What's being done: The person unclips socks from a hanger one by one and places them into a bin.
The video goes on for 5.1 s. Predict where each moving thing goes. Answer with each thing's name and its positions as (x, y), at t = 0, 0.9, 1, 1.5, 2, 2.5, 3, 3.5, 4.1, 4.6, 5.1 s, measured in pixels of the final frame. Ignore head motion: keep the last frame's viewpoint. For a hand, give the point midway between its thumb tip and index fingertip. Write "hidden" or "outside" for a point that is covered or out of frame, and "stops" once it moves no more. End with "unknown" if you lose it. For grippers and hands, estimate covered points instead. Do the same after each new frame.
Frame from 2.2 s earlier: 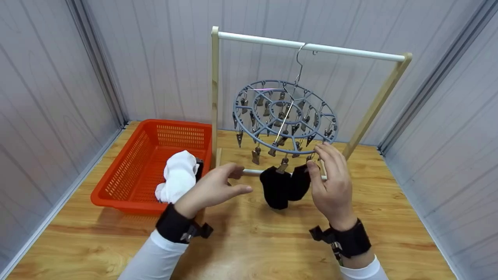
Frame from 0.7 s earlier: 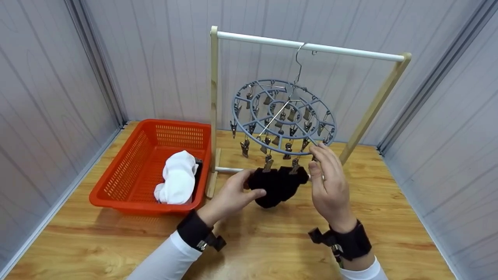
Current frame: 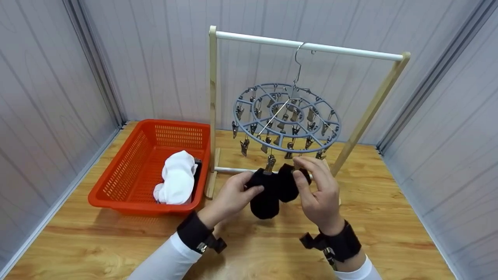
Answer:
black sock: (265, 194) (270, 200) (270, 200) (272, 202) (270, 203) (265, 205) (255, 203) (246, 198) (237, 189) (227, 179) (216, 169)
left hand: (260, 185) (269, 187) (269, 188) (269, 193) (268, 194) (265, 194) (253, 193) (247, 187) (236, 180) (226, 170) (213, 159)
right hand: (293, 163) (282, 161) (282, 162) (282, 164) (282, 165) (285, 165) (286, 165) (289, 164) (290, 163) (313, 154) (316, 148)

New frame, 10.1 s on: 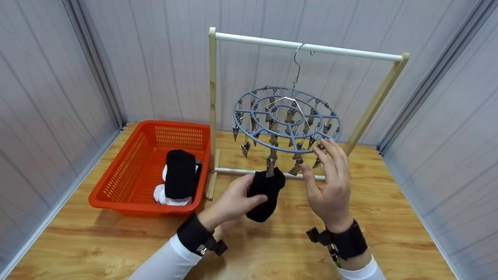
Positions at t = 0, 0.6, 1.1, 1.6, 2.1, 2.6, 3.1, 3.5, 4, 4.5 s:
black sock: (265, 194) (268, 201) (272, 201) (273, 203) (274, 202) (277, 199) (277, 199) (275, 200) (266, 203) (262, 200)
left hand: (263, 189) (271, 195) (273, 197) (274, 198) (273, 198) (270, 197) (269, 199) (268, 200) (260, 198) (256, 195)
right hand: (306, 155) (296, 162) (287, 164) (285, 161) (285, 162) (288, 164) stops

